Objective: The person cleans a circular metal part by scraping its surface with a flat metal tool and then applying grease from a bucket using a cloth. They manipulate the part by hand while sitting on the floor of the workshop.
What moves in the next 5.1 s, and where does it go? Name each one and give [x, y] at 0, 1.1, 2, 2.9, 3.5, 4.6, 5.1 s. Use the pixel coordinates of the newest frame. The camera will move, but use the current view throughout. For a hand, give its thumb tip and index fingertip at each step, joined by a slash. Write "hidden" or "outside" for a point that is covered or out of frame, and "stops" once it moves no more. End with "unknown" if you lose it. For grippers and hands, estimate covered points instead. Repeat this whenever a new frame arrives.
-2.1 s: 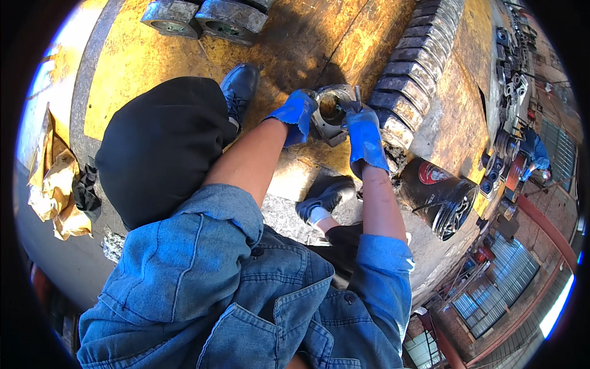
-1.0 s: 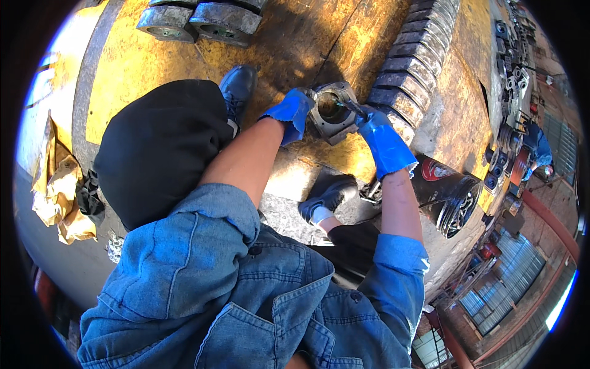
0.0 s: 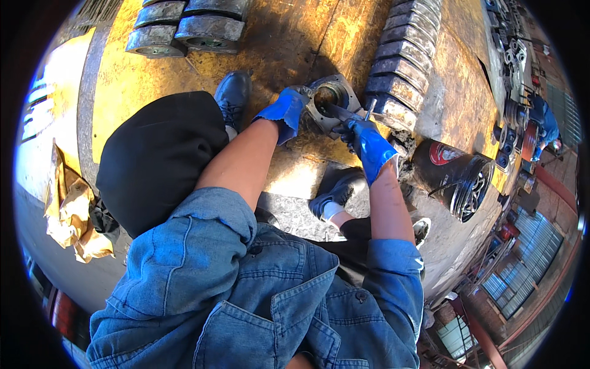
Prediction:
flat metal scraper: [343, 113] [411, 137] [399, 242] [378, 249] [442, 288] [331, 105] [323, 111]
metal housing with round bore: [330, 102] [329, 99] [321, 89] [311, 83] [330, 99] stops
left hand: [310, 97]/[316, 93] [306, 87]/[307, 84] [284, 82]/[288, 80] [273, 84]/[278, 83] [294, 110]/[293, 106] unknown
right hand: [348, 120]/[339, 119] [423, 160]/[418, 153] [387, 247]/[390, 244] [372, 259]/[373, 256] [434, 294]/[441, 285] [326, 117]/[331, 120] [333, 129]/[326, 115]

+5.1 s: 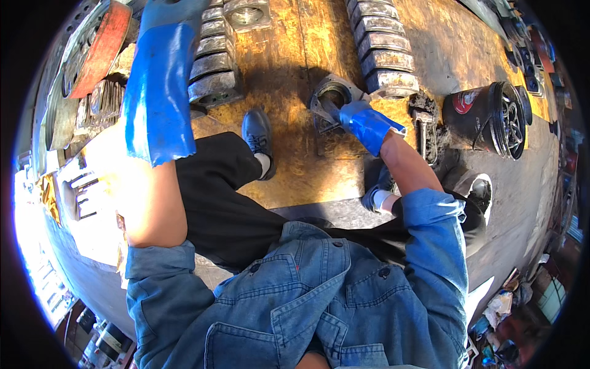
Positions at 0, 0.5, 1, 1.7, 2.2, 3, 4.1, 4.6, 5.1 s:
flat metal scraper: [332, 111] [348, 100] [352, 107] [341, 98] [352, 97] [352, 103] [342, 114] [383, 101] [525, 177]
left hand: outside outside outside outside [312, 103]/[313, 95] [311, 113]/[310, 112] [309, 117]/[310, 112] [313, 114]/[309, 114] [300, 107]/[305, 106]
right hand: [347, 122]/[337, 113] [358, 102]/[352, 95] [351, 109]/[351, 110] [338, 97]/[342, 107] [355, 101]/[356, 105] [352, 104]/[347, 111] [346, 123]/[339, 120] [400, 117]/[393, 113] [529, 200]/[521, 192]

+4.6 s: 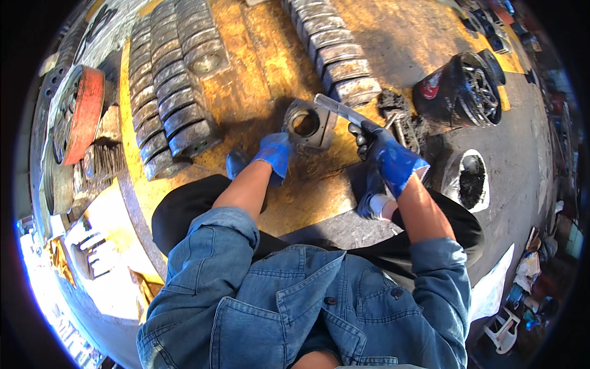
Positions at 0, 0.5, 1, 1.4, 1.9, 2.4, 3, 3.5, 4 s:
flat metal scraper: [346, 112] [505, 138] [455, 194] [454, 220] [448, 217] [511, 199] [321, 126] [310, 126] [305, 123]
metal housing with round bore: [308, 125] [306, 124] [317, 129] [315, 127] [306, 126] [305, 128] [296, 129] [302, 125] [304, 126]
left hand: [288, 142]/[285, 143] [275, 138]/[279, 136] [284, 146]/[290, 139] [285, 142]/[288, 136] [280, 140]/[283, 135] [290, 170]/[288, 155] [290, 141]/[296, 148] [294, 142]/[295, 142] [295, 143]/[295, 143]
right hand: [365, 122]/[358, 121] [517, 158]/[507, 154] [450, 204]/[448, 203] [449, 229]/[452, 223] [448, 234]/[445, 227] [511, 218]/[509, 206] [331, 133]/[330, 126] [318, 135]/[308, 124] [325, 125]/[305, 124]

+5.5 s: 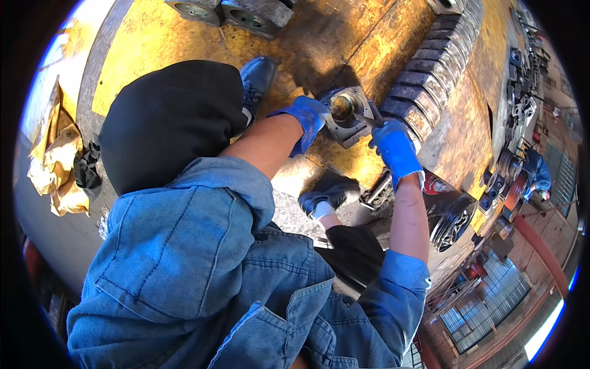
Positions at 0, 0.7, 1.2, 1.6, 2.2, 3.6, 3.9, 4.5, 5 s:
flat metal scraper: [369, 120] [365, 125] [359, 125] [361, 114] [363, 112] [357, 122] [359, 116] [354, 127] [361, 119]
left hand: [324, 106]/[325, 111] [324, 110]/[323, 113] [325, 112]/[320, 113] [326, 111]/[315, 111] [319, 112]/[317, 111] [310, 112]/[310, 108] [311, 112]/[310, 111] [312, 113]/[314, 110] [317, 113]/[311, 112]
right hand: [375, 131]/[374, 134] [380, 130]/[374, 132] [363, 133]/[360, 137] [361, 116]/[362, 116] [370, 121]/[364, 119] [356, 117]/[350, 119] [358, 117]/[352, 116] [355, 134]/[346, 137] [377, 126]/[374, 124]

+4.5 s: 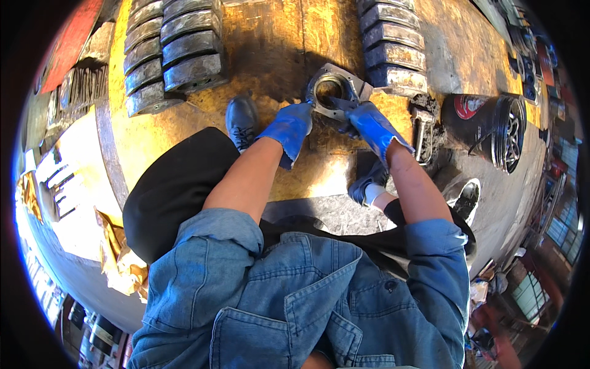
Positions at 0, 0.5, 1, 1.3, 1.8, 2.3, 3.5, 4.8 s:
flat metal scraper: [342, 104] [349, 91] [348, 93] [350, 87] [345, 86] [337, 87] [335, 92] [340, 106]
left hand: [306, 115]/[308, 110] [312, 110]/[309, 113] [308, 116]/[311, 111] [312, 112]/[313, 109] [315, 109]/[312, 109] [315, 107]/[312, 110] [308, 115]/[312, 108] [308, 116]/[309, 112]
right hand: [346, 110]/[342, 118] [368, 87]/[365, 87] [368, 102]/[363, 96] [359, 95]/[360, 89] [353, 87]/[343, 88] [341, 93]/[338, 88] [344, 97]/[343, 95] [344, 113]/[341, 113]

